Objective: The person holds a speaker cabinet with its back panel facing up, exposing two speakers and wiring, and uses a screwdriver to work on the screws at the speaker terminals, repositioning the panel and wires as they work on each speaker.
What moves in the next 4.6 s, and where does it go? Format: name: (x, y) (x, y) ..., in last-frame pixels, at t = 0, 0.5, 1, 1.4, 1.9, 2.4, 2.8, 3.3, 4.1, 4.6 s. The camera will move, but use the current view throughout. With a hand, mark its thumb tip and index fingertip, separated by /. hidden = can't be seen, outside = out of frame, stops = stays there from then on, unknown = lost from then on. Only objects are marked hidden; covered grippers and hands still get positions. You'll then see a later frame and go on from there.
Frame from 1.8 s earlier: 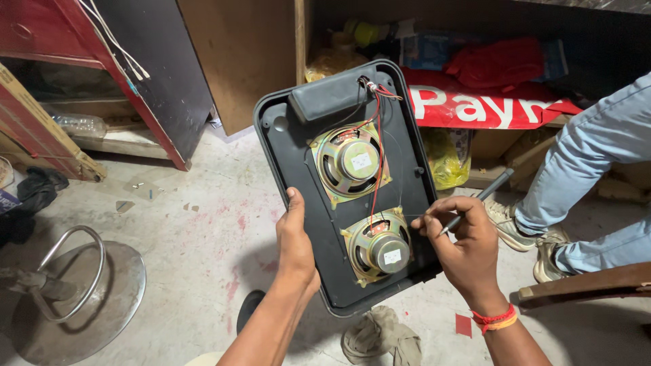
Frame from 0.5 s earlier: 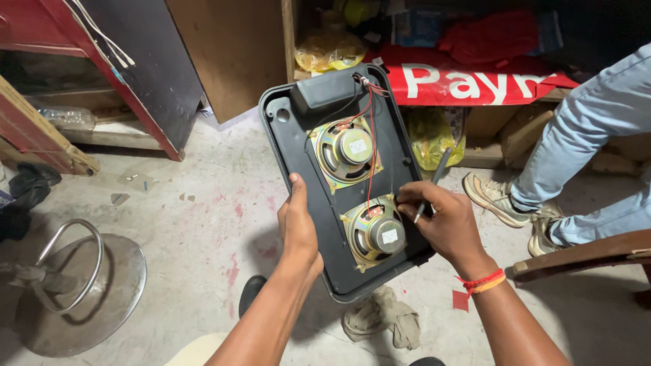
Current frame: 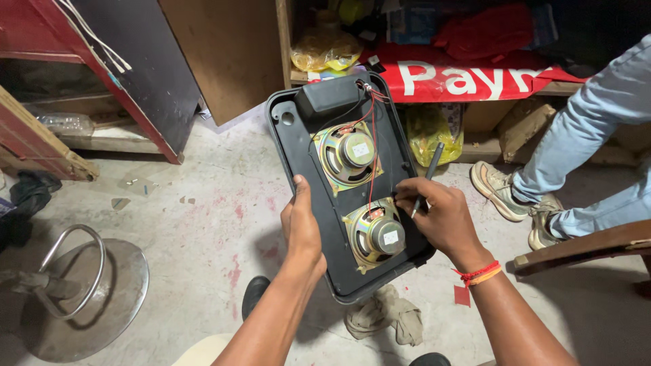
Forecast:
black speaker cabinet panel with two speakers: (353, 186) (356, 190) (356, 187) (349, 180) (350, 179) (350, 179) (346, 171) (335, 160) (346, 159) (344, 163)
slim black screwdriver: (427, 181) (426, 180) (457, 164) (508, 161) (507, 164) (498, 162) (498, 164) (491, 150) (468, 176) (462, 178)
left hand: (297, 177)/(324, 186) (300, 179)/(327, 187) (302, 176)/(329, 180) (294, 171)/(318, 178) (295, 171)/(321, 178) (294, 171)/(321, 177) (291, 166)/(319, 172) (275, 167)/(310, 163) (285, 175)/(323, 170) (283, 175)/(321, 169)
right hand: (403, 202)/(402, 186) (401, 204)/(404, 191) (421, 181)/(428, 172) (464, 163)/(477, 159) (465, 162)/(474, 158) (495, 149)/(485, 138) (508, 144)/(488, 160) (493, 145)/(491, 129) (473, 171)/(474, 142) (464, 175)/(461, 142)

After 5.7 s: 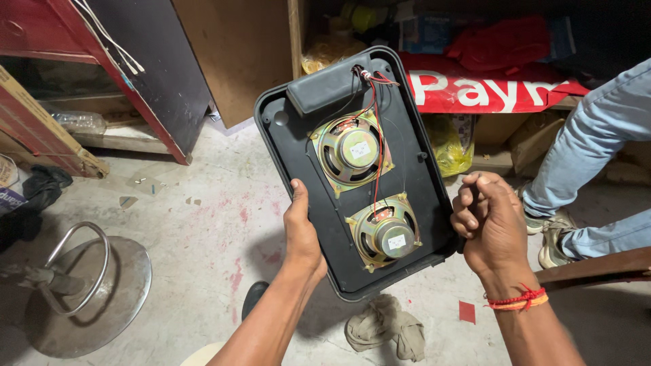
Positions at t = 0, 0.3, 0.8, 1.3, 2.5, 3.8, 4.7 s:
right hand: (482, 180)/(472, 184) (502, 178)/(472, 182) (492, 180)/(477, 183) (492, 175)/(476, 178) (496, 175)/(480, 182) (510, 176)/(479, 190) (498, 179)/(475, 181)

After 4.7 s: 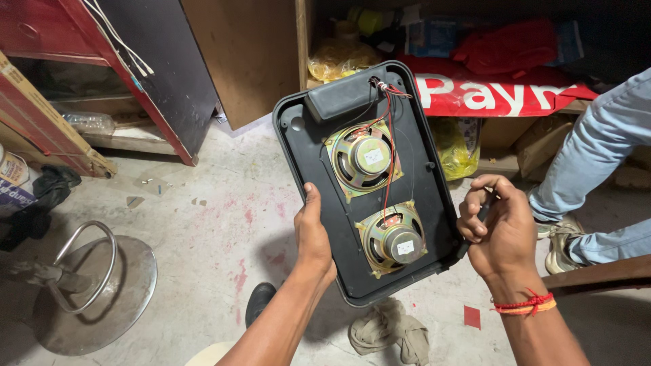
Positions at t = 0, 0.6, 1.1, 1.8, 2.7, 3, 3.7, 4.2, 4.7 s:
slim black screwdriver: (480, 219) (481, 217) (477, 217) (480, 214) (479, 217) (480, 218) (516, 179) (493, 220) (449, 239)
left hand: (309, 183)/(342, 183) (306, 182)/(339, 182) (307, 183)/(341, 183) (305, 182)/(338, 183) (305, 182)/(339, 182) (305, 183)/(337, 182) (299, 184)/(329, 183) (304, 187)/(336, 186) (306, 186)/(337, 184)
right hand: (504, 183)/(480, 185) (518, 180)/(482, 193) (501, 181)/(483, 185) (502, 187)/(485, 188) (516, 178)/(490, 201) (499, 188)/(476, 184) (490, 187)/(496, 168) (440, 215)/(434, 214) (427, 227)/(421, 211)

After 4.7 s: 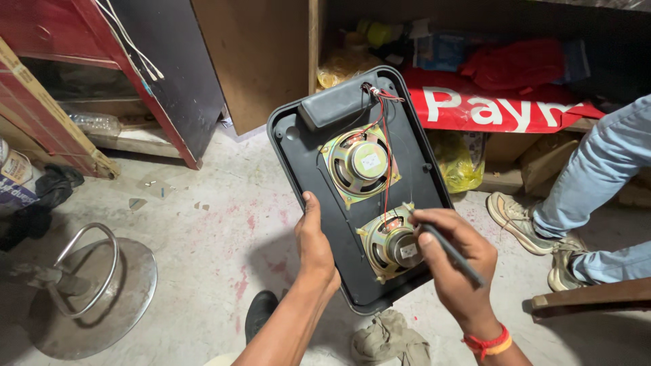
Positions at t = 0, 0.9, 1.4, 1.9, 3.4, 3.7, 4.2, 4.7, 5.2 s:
black speaker cabinet panel with two speakers: (365, 188) (352, 164) (351, 160) (350, 162) (364, 165) (363, 165) (358, 164) stops
slim black screwdriver: (448, 250) (447, 264) (437, 264) (432, 264) (416, 268) (415, 276) (433, 265) (426, 257) (399, 259)
left hand: (307, 192)/(337, 191) (288, 186)/(323, 176) (286, 185)/(319, 173) (289, 186)/(323, 175) (301, 183)/(338, 175) (300, 182)/(338, 173) (296, 181)/(333, 171) (296, 180)/(330, 170) (296, 182)/(326, 175)
right hand: (426, 237)/(421, 221) (431, 264)/(440, 259) (425, 263)/(433, 258) (423, 264)/(436, 263) (416, 276)/(413, 263) (412, 283)/(412, 271) (428, 267)/(429, 260) (414, 272)/(409, 261) (382, 266)/(389, 259)

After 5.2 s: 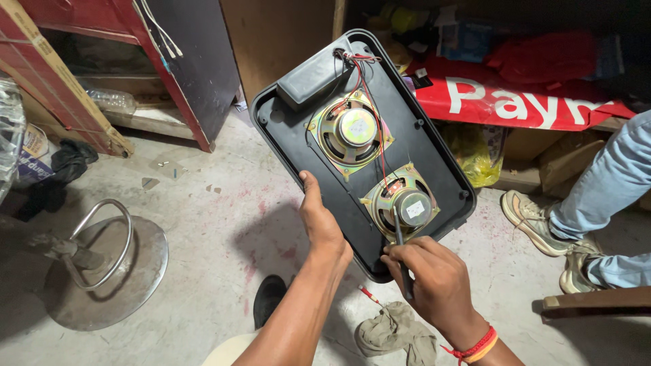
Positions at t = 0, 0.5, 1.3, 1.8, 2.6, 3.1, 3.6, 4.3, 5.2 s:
black speaker cabinet panel with two speakers: (362, 157) (364, 157) (355, 151) (359, 153) (353, 152) (349, 149) (354, 152) stops
slim black screwdriver: (402, 254) (398, 251) (448, 247) (487, 237) (480, 220) (466, 218) (469, 210) (476, 213) (467, 215)
right hand: (385, 260)/(392, 253) (390, 263)/(389, 256) (421, 263)/(437, 249) (452, 236)/(468, 236) (472, 211)/(469, 209) (463, 212)/(456, 209) (467, 210)/(464, 201) (480, 211)/(470, 207) (461, 212)/(461, 209)

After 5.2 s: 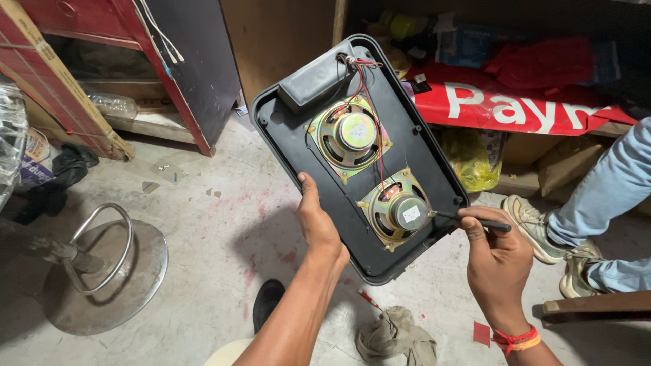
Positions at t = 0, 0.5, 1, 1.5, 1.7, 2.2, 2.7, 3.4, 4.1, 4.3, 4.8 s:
right hand: (465, 218)/(464, 215) (475, 213)/(466, 212) (490, 210)/(475, 212) (498, 210)/(484, 211) (496, 212)/(482, 212) (492, 213)/(481, 210) (490, 211)/(478, 207) (475, 214)/(469, 207) (473, 217)/(468, 209) stops

